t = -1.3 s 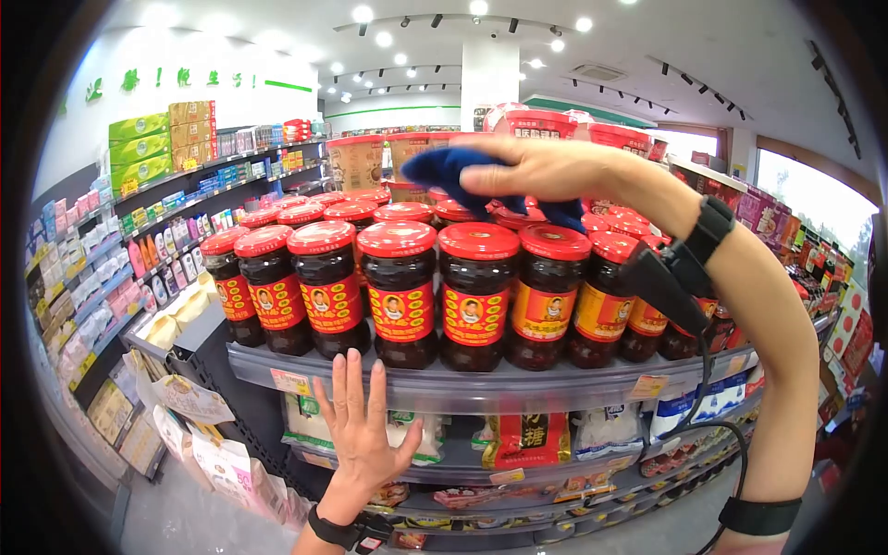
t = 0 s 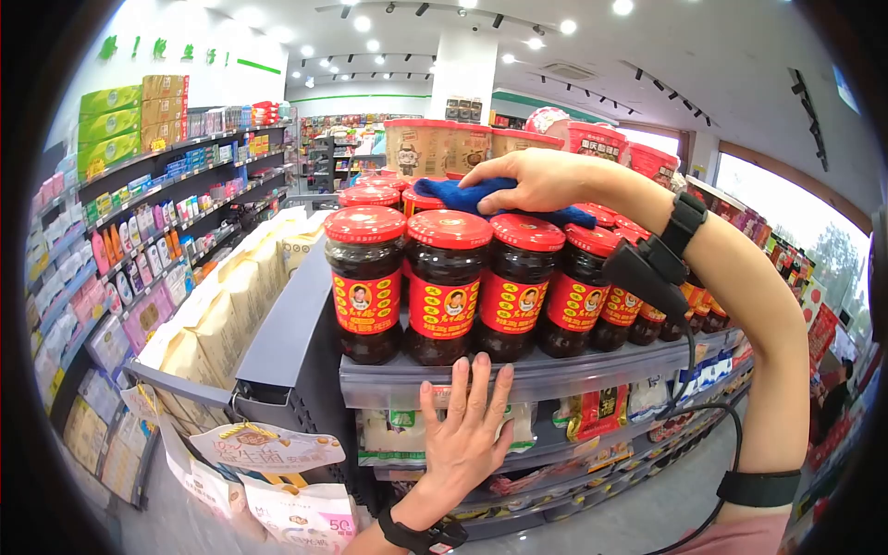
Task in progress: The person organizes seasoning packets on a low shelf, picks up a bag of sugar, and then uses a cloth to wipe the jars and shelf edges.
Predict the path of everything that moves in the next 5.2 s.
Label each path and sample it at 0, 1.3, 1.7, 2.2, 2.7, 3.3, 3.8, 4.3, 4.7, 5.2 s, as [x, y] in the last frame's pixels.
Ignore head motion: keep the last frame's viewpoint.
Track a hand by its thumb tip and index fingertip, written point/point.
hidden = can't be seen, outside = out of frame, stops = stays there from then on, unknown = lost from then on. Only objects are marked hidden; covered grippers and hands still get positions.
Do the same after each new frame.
blue cloth: [486, 198] [371, 220] [383, 201] [474, 220] [550, 244] [634, 262] [472, 395] [588, 381] [662, 426] [671, 378]
right hand: [481, 210]/[466, 187] [368, 215]/[348, 186] [371, 216]/[366, 178] [467, 228]/[460, 188] [547, 249]/[542, 214] [624, 276]/[637, 245] [448, 425]/[421, 395] [594, 394]/[580, 374] [671, 415]/[674, 400] [681, 371]/[678, 357]

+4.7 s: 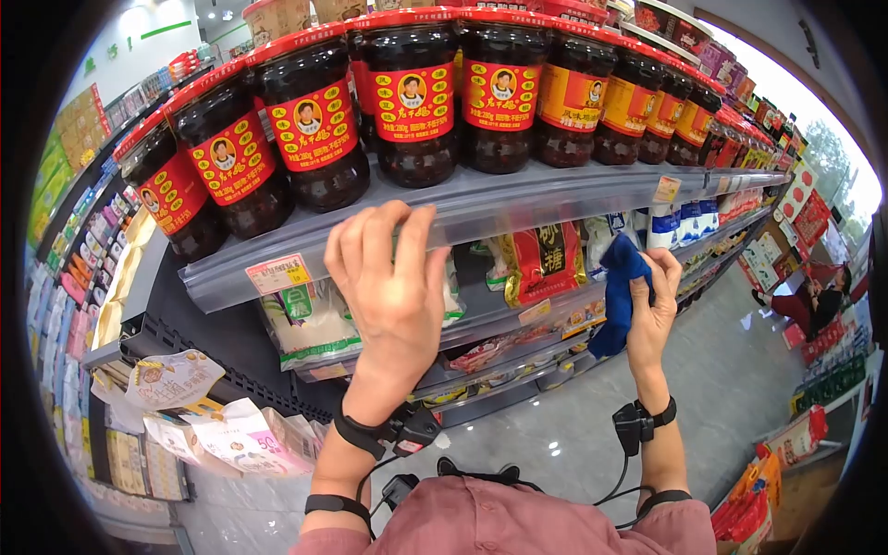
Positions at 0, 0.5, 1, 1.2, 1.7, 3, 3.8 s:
blue cloth: [619, 291] [606, 215] [545, 227] [606, 207] [650, 355] [698, 178] [665, 349]
left hand: [438, 255]/[430, 214] [436, 251]/[434, 228] [435, 246]/[431, 235] [450, 251]/[446, 222] [655, 223]/[675, 199] [640, 212]/[655, 192] [641, 357]/[637, 350]
right hand: [630, 275]/[633, 254] [622, 204]/[616, 182] [545, 219]/[557, 208] [610, 208]/[621, 187] [669, 331]/[649, 324] [699, 191]/[702, 177] [676, 327]/[657, 327]

